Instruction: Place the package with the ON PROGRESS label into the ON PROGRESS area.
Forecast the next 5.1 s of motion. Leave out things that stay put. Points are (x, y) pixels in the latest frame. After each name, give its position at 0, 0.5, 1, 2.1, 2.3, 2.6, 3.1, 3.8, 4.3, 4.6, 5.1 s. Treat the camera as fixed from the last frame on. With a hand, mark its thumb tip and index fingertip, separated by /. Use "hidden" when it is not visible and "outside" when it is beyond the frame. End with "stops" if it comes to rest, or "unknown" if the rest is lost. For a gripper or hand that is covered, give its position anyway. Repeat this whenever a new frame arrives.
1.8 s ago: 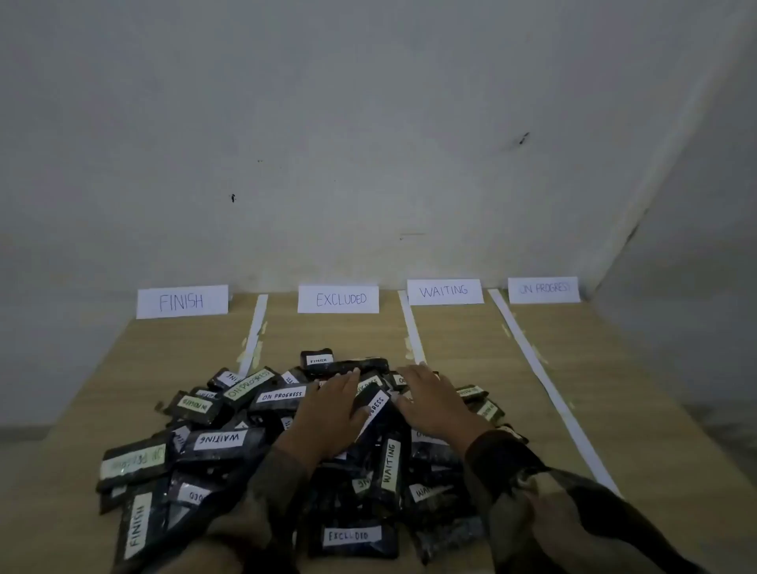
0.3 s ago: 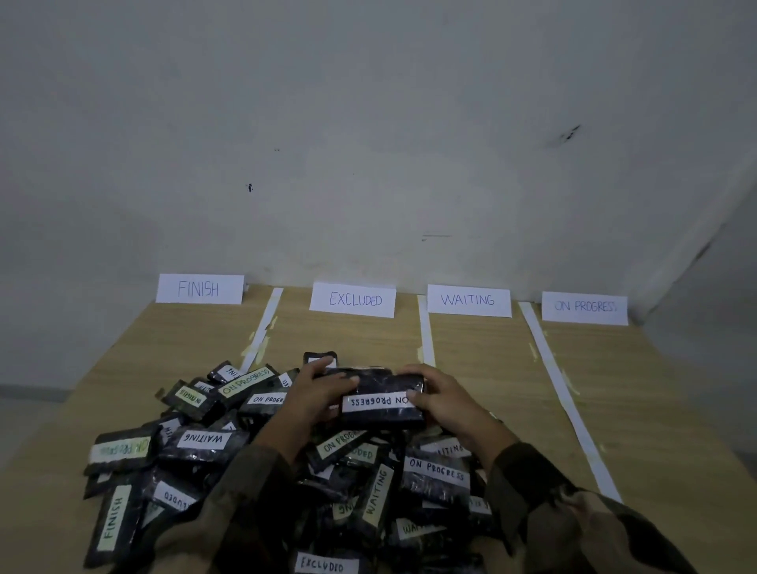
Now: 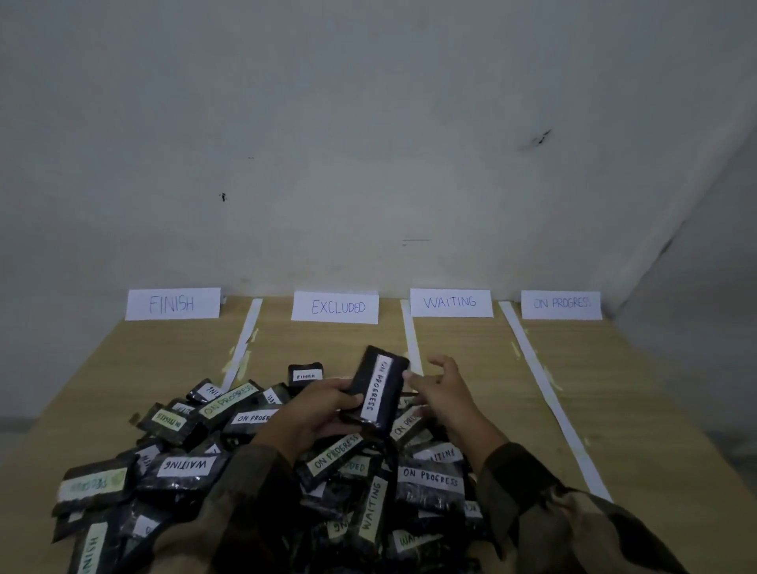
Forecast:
black ON PROGRESS package with white label: (377, 388) (388, 395) (451, 402) (587, 345) (590, 337) (591, 336) (593, 333) stops
black ON PROGRESS package with wide yellow label: (500, 478) (500, 478) (500, 478) (500, 478) (500, 478) (500, 478) (500, 478) (500, 478) (500, 478) (496, 477) (500, 450)
left hand: (361, 401)/(371, 386) (361, 373)/(354, 358) (414, 389)/(414, 378) (548, 356)/(541, 336) (552, 350)/(545, 330) (557, 346)/(551, 325) (547, 357)/(540, 338) (495, 390)/(480, 374) (452, 444)/(453, 423) (459, 456)/(465, 439) (471, 417)/(468, 388)
right hand: (404, 374)/(423, 358) (408, 398)/(395, 367) (443, 431)/(467, 380) (596, 358)/(600, 325) (600, 350)/(601, 318) (604, 347)/(599, 318) (610, 346)/(606, 316) (529, 405)/(523, 381) (489, 463)/(503, 447) (483, 469)/(507, 462) (514, 469)/(514, 443)

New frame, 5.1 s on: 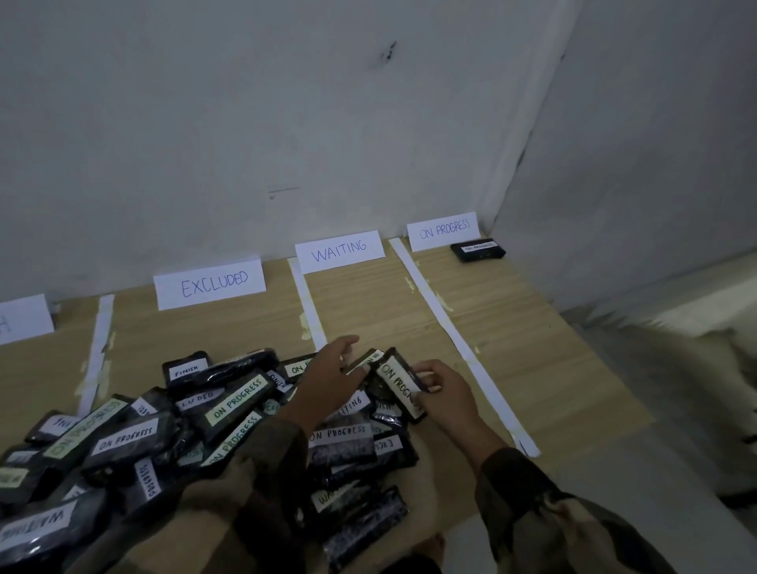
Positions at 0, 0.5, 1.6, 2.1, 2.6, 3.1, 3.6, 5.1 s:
black ON PROGRESS package with wide yellow label: (400, 385) (383, 365) (440, 265) (433, 259) stops
shiny gray-black ON PROGRESS package with white label: (341, 443) (341, 443) (341, 443) (341, 443) (341, 443) (341, 443) (341, 443) (367, 391)
left hand: (367, 364)/(360, 336) (358, 353)/(354, 347) (415, 295)/(407, 275) (409, 291)/(400, 273) (416, 281)/(407, 261) (409, 289)/(397, 265) (373, 334)/(362, 318) (358, 371)/(359, 362)
right hand: (414, 398)/(410, 376) (384, 388)/(382, 342) (448, 271)/(441, 248) (442, 263)/(433, 244) (443, 259)/(432, 237) (437, 272)/(429, 257) (394, 338)/(387, 325) (371, 405)/(362, 358)

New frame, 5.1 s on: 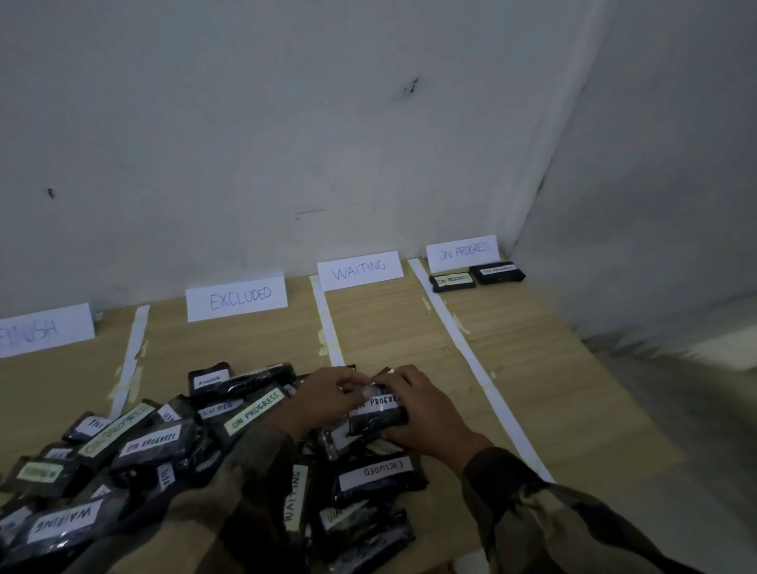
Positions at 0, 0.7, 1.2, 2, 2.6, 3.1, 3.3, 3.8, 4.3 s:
shiny gray-black ON PROGRESS package with white label: (378, 409) (487, 345) (510, 306) (512, 293) stops
left hand: (370, 389)/(372, 380) (457, 374)/(437, 354) (485, 327)/(473, 304) (488, 323)/(474, 298) (450, 343)/(438, 317) (390, 402)/(379, 378) (378, 416)/(371, 391) (366, 406)/(368, 385) (382, 385)/(376, 363)
right hand: (382, 424)/(375, 377) (491, 358)/(493, 324) (518, 314)/(516, 287) (524, 298)/(517, 274) (476, 328)/(471, 311) (416, 403)/(412, 384) (400, 411)/(408, 393) (402, 418)/(410, 398) (428, 400)/(420, 387)

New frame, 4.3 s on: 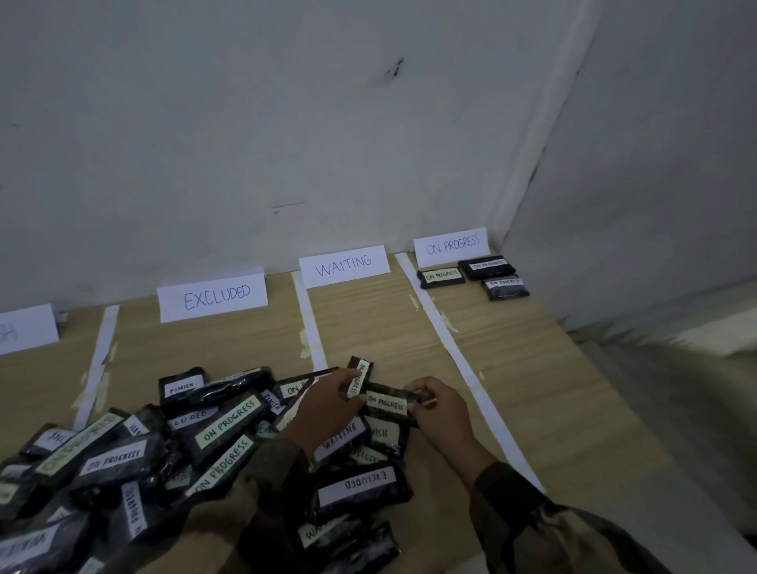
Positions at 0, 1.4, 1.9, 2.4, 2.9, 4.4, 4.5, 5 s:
small black ON PROGRESS package with yellow label: (388, 402) (461, 315) (453, 298) (451, 294) (449, 289) stops
left hand: (365, 392)/(359, 368) (429, 338)/(424, 315) (434, 319)/(429, 299) (424, 323)/(420, 302) (417, 323)/(415, 306) (342, 383)/(342, 367) (327, 394)/(331, 376) (316, 430)/(321, 413)
right hand: (413, 407)/(405, 395) (475, 321)/(467, 297) (467, 299)/(457, 281) (454, 297)/(440, 275) (448, 295)/(435, 278) (385, 396)/(377, 381) (365, 408)/(364, 395) (351, 433)/(352, 407)

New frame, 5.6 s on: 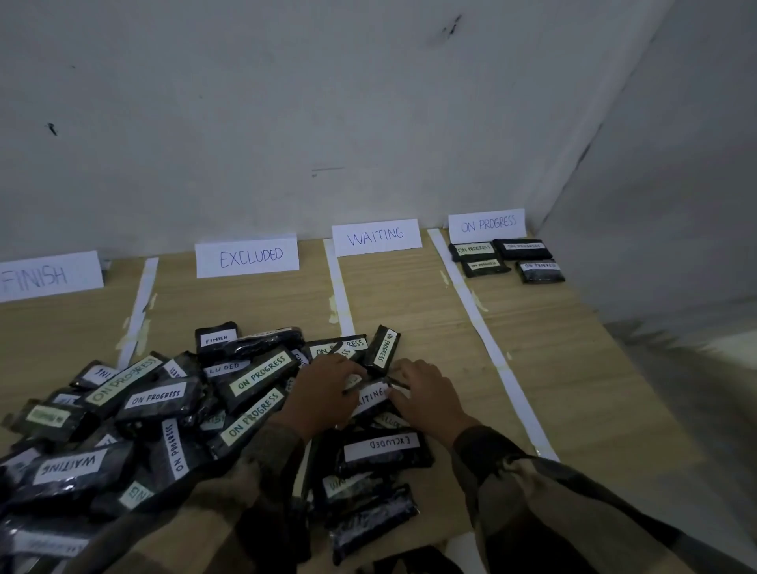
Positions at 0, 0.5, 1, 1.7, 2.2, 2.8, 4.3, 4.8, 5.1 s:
narrow black ON PROGRESS package with yellow label: (383, 348) (385, 344) (370, 342) (465, 329) (498, 296) (489, 283) (496, 279) stops
black EXCLUDED package with white label: (383, 450) (383, 450) (383, 450) (383, 450) (383, 450) (383, 450) (383, 450) (373, 447) (367, 449)
left hand: (358, 388)/(364, 371) (350, 361)/(356, 350) (352, 340)/(356, 324) (445, 330)/(428, 304) (461, 320)/(458, 295) (464, 310)/(460, 287) (347, 379)/(355, 355) (334, 432)/(343, 413) (345, 422)/(354, 398)
right hand: (387, 385)/(392, 367) (374, 363)/(379, 354) (401, 350)/(389, 334) (470, 337)/(473, 307) (507, 299)/(507, 277) (500, 285)/(496, 271) (392, 391)/(390, 379) (380, 474)/(378, 417) (394, 472)/(369, 435)

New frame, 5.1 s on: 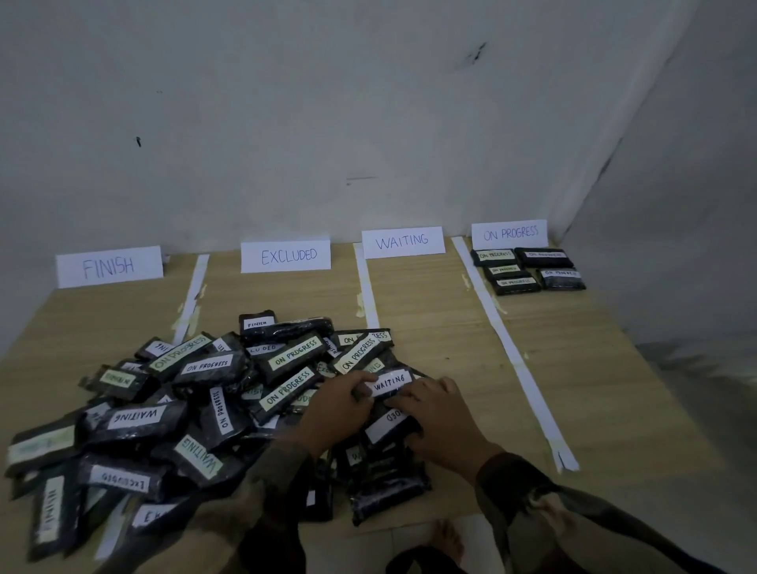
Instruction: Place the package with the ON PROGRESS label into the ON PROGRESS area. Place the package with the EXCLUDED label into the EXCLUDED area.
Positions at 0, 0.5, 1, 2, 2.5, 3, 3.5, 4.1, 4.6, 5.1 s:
black EXCLUDED package with white label: (387, 425) (368, 375) (366, 367) (337, 278) (325, 278) stops
long black ON PROGRESS package with yellow label: (296, 354) (296, 354) (296, 354) (296, 354) (296, 354) (296, 354) (296, 354) (296, 354) (310, 357) (397, 350)
left hand: (368, 397)/(377, 378) (362, 390)/(359, 361) (338, 356)/(336, 351) (307, 309)/(297, 288) (306, 299)/(296, 278) (306, 294)/(296, 278) (281, 318)/(275, 302) (272, 370)/(268, 349) (283, 349)/(281, 347) (369, 343)/(364, 321)
right hand: (411, 446)/(389, 412) (391, 386)/(383, 362) (380, 387)/(378, 355) (354, 280)/(349, 263) (340, 277)/(335, 260) (345, 265)/(339, 251) (334, 311)/(329, 306) (303, 363)/(301, 335) (323, 359)/(314, 334) (414, 375)/(412, 341)

